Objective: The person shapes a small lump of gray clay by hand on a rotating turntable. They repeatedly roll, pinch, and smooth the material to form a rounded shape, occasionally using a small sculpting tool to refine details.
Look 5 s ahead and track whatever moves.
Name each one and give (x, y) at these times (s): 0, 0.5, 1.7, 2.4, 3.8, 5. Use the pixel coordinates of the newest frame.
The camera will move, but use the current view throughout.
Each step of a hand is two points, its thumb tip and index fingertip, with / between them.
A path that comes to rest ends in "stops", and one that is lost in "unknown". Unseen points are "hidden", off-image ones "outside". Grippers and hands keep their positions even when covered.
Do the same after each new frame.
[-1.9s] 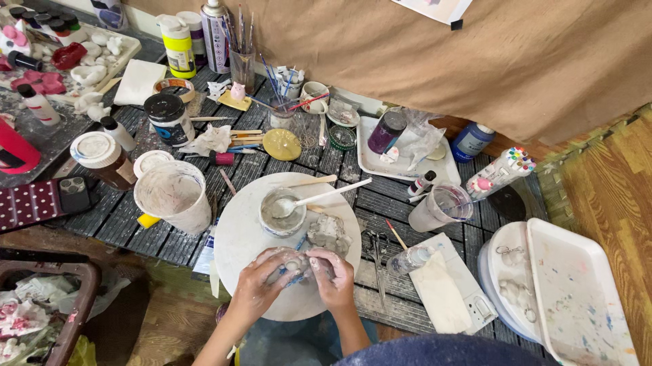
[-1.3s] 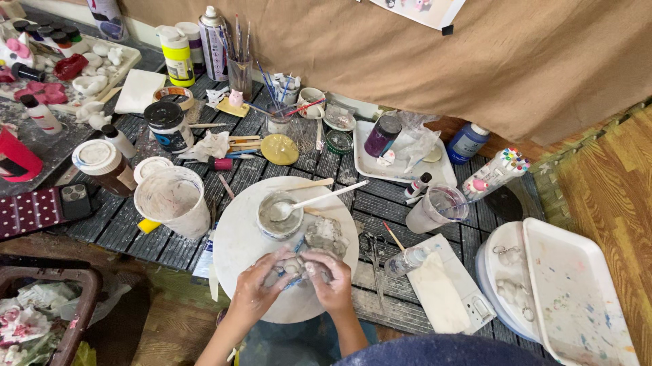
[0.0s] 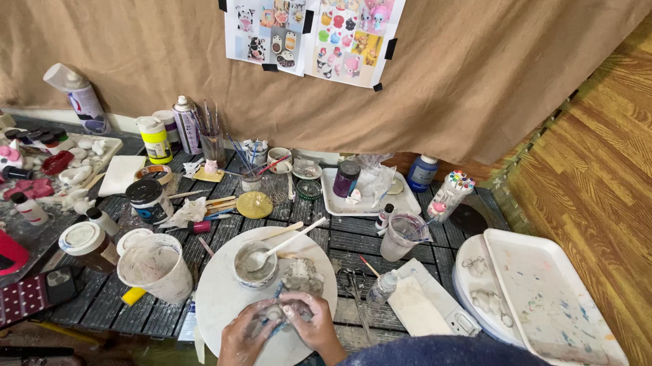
right hand: (288, 310)/(283, 299) (291, 311)/(288, 299) (289, 310)/(288, 301) (290, 310)/(286, 302) (296, 310)/(296, 299) (296, 307)/(298, 299)

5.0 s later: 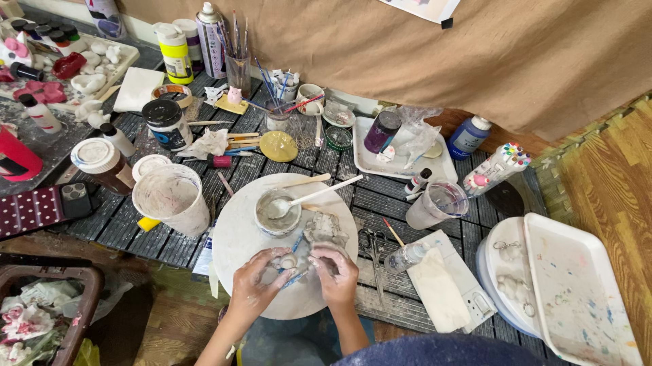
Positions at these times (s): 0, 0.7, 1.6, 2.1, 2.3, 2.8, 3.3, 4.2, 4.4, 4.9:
right hand: (313, 260)/(316, 253) (321, 259)/(323, 247) (321, 259)/(326, 249) (321, 260)/(324, 249) (320, 260)/(324, 251) (321, 259)/(325, 251) (324, 258)/(326, 247) (328, 258)/(332, 246) (323, 259)/(328, 250) (337, 254)/(334, 247)

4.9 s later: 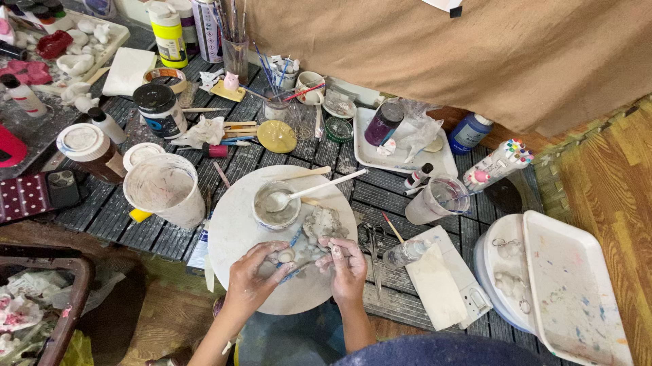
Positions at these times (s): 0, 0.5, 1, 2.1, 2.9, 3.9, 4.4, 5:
right hand: (336, 248)/(333, 241) (338, 249)/(335, 240) (327, 254)/(328, 243) (322, 254)/(320, 245) (306, 262)/(307, 250) stops

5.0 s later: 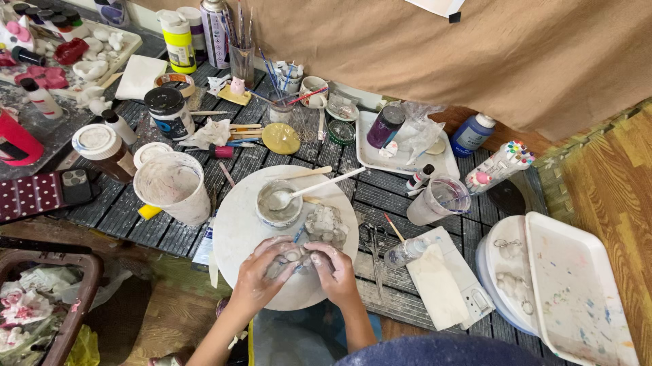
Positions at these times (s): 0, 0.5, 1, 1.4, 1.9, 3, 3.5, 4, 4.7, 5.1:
left hand: (295, 266)/(293, 249) (296, 266)/(294, 248) (297, 265)/(286, 234) (297, 266)/(284, 233) (296, 266)/(286, 235) (296, 266)/(297, 246) (295, 264)/(297, 247) (297, 265)/(299, 244) (297, 271)/(298, 241) (298, 266)/(300, 246)

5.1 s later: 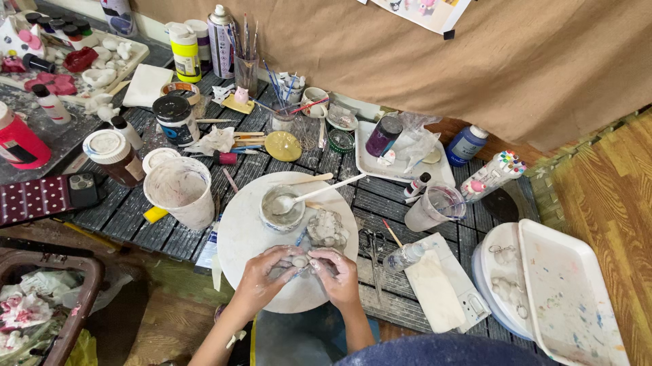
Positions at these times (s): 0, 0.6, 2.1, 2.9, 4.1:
small gray clay figure: (296, 261) (292, 257) (272, 252) (287, 257) (294, 260)
blue-handled sculpting tool: hidden hidden (289, 282) (347, 257) (341, 257)
left hand: (299, 271)/(301, 252) (302, 270)/(296, 248) (284, 260)/(281, 238) (295, 268)/(296, 244) (299, 272)/(301, 249)
right hand: (314, 263)/(311, 255) (323, 248)/(327, 241) (341, 248)/(343, 238) (324, 256)/(324, 254) (319, 260)/(319, 257)

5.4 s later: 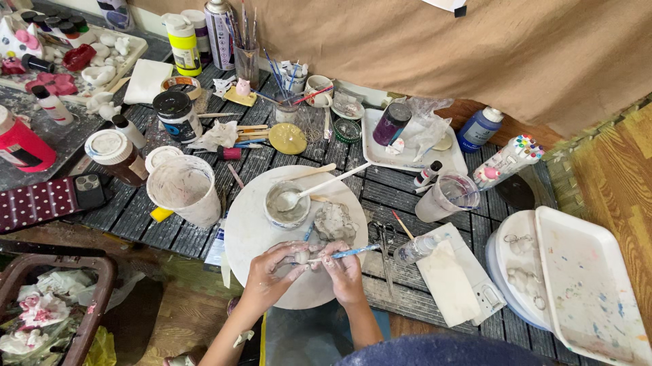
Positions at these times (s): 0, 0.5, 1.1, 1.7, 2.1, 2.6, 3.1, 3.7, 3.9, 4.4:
left hand: (304, 269)/(307, 247) (306, 270)/(308, 248) (305, 273)/(307, 250) (306, 272)/(307, 250) (305, 271)/(306, 249) (305, 272)/(308, 250) (304, 270)/(304, 248) (306, 271)/(304, 247) (306, 273)/(305, 251) (304, 269)/(293, 231)

